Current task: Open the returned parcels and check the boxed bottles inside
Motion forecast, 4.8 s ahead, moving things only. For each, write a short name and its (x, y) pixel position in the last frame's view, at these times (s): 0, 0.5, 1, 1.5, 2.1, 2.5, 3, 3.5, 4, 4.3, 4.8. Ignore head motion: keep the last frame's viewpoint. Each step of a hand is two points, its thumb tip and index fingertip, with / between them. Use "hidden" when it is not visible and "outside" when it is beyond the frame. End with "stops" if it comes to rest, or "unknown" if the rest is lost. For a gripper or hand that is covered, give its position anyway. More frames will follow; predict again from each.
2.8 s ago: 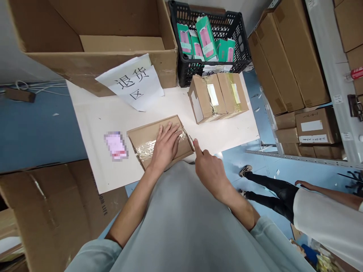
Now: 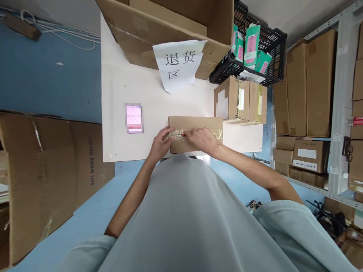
taped brown cardboard parcel: (195, 134) (195, 134) (185, 134) (185, 129) (193, 131) (194, 131) (193, 132) (192, 132) (193, 132) (197, 129) (196, 128)
red and black utility knife: (188, 134) (228, 133) (221, 135) (220, 134) (217, 133) (191, 145) (180, 148) (176, 158) (221, 143) (229, 140) (221, 135)
left hand: (175, 137)/(174, 130) (177, 136)/(172, 129) (167, 134)/(161, 126) (161, 136)/(160, 126) (170, 135)/(169, 130) (179, 123)/(178, 113) (176, 125)/(177, 116) (176, 124)/(178, 115) (177, 123)/(174, 109) (216, 133)/(219, 126) (216, 131)/(217, 128)
right hand: (195, 135)/(189, 134) (236, 134)/(229, 132) (222, 135)/(217, 134) unknown

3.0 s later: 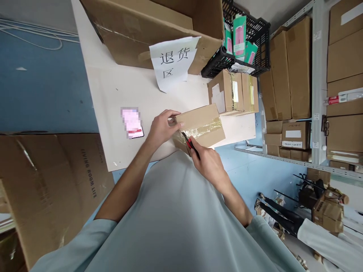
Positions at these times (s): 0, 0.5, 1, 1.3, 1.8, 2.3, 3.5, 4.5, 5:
taped brown cardboard parcel: (199, 128) (199, 129) (200, 128) (203, 125) (201, 125) (201, 126) (204, 128) (181, 133) (188, 128)
red and black utility knife: (191, 145) (187, 155) (226, 135) (231, 131) (223, 128) (223, 128) (227, 137) (219, 128) (223, 127)
left hand: (183, 124)/(182, 115) (183, 123)/(182, 114) (185, 123)/(180, 109) (221, 126)/(222, 119) (220, 124)/(220, 122) (219, 125)/(220, 122) (221, 129)/(222, 123) (164, 141)/(147, 131) (170, 133)/(156, 122)
right hand: (192, 150)/(190, 136) (195, 166)/(187, 149) (226, 137)/(226, 125) (233, 135)/(230, 126) (227, 134)/(224, 122) (229, 138)/(226, 126) (234, 141)/(230, 133) (216, 132)/(215, 131) (222, 127)/(216, 130)

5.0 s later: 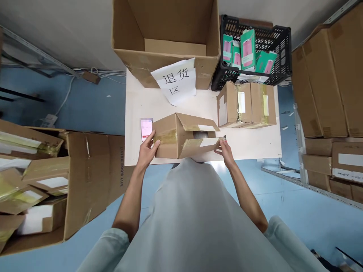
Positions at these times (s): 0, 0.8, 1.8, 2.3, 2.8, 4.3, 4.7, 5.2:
taped brown cardboard parcel: (183, 137) (191, 135) (196, 131) (195, 138) (190, 137) (184, 135) (174, 142) (174, 142)
red and black utility knife: (223, 139) (225, 151) stops
white illustrated book: hidden hidden (201, 135) (201, 135) (201, 135) (193, 132) (186, 133) (185, 131)
translucent white wrapping sheet: hidden (197, 135) (197, 135) (197, 135) (197, 135) (188, 133) (182, 134) (184, 131)
left hand: (161, 140)/(156, 130) (168, 142)/(171, 147) (184, 154)/(193, 139) (178, 146)/(178, 135) (164, 144)/(163, 132) (194, 132)/(194, 123) (185, 131)/(188, 126) (190, 143)/(191, 130)
right hand: (220, 139)/(217, 141) (225, 139)/(220, 139) (209, 116)/(208, 112) (216, 139)/(216, 131) (215, 144)/(216, 135) (199, 145)/(205, 135) (192, 143)/(197, 136) (191, 140)/(194, 135)

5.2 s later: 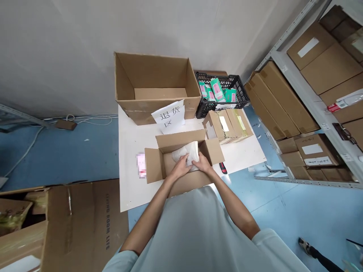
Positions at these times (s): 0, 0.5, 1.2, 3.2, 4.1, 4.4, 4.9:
taped brown cardboard parcel: (183, 161) (183, 161) (183, 161) (184, 161) (172, 138) stops
white illustrated book: (187, 155) (187, 158) (219, 145) (236, 158) stops
translucent white wrapping sheet: (185, 155) (186, 158) (216, 144) (235, 157) stops
left hand: (192, 165)/(190, 154) (185, 156)/(185, 144) (212, 141)/(205, 139) (162, 174)/(157, 167) (184, 159)/(183, 153) (222, 166)/(224, 162) (231, 163)/(233, 152)
right hand: (193, 162)/(194, 157) (201, 156)/(202, 150) (225, 151)/(223, 144) unknown

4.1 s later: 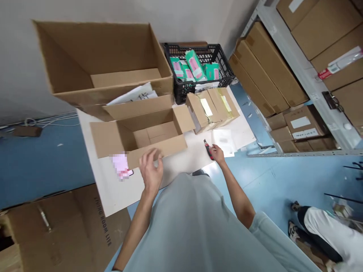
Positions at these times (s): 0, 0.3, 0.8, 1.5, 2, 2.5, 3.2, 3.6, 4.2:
translucent white wrapping sheet: (222, 142) (223, 140) (223, 140) (215, 136) (218, 142) (212, 133) (155, 128) (152, 130) (152, 130)
left hand: (160, 156)/(159, 149) (208, 155)/(210, 150) (220, 149)/(221, 138) (207, 140)/(205, 139) (211, 145)/(211, 143) (200, 140)/(199, 133) (156, 129)/(155, 125) (183, 131)/(183, 126) (215, 150)/(213, 147)
right hand: (209, 146)/(211, 144) (221, 149)/(226, 145) (225, 144)/(222, 144) (222, 149)/(223, 143) (220, 146)/(218, 136) (202, 132)/(198, 119) (158, 132)/(152, 127) (205, 131)/(202, 131) unknown

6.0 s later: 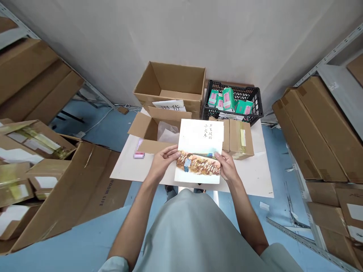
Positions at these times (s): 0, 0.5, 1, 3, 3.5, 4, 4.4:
white illustrated book: (199, 151) (161, 143) (128, 155) (172, 138) (159, 130) (150, 125) (165, 147)
left hand: (184, 152)/(182, 146) (139, 151)/(143, 144) (100, 145)/(97, 149) (161, 156)/(171, 155) (145, 132)/(148, 127) (148, 131)/(152, 124) (149, 146)/(157, 138)
right hand: (214, 153)/(208, 151) (171, 151)/(174, 146) (140, 152)/(142, 145) unknown

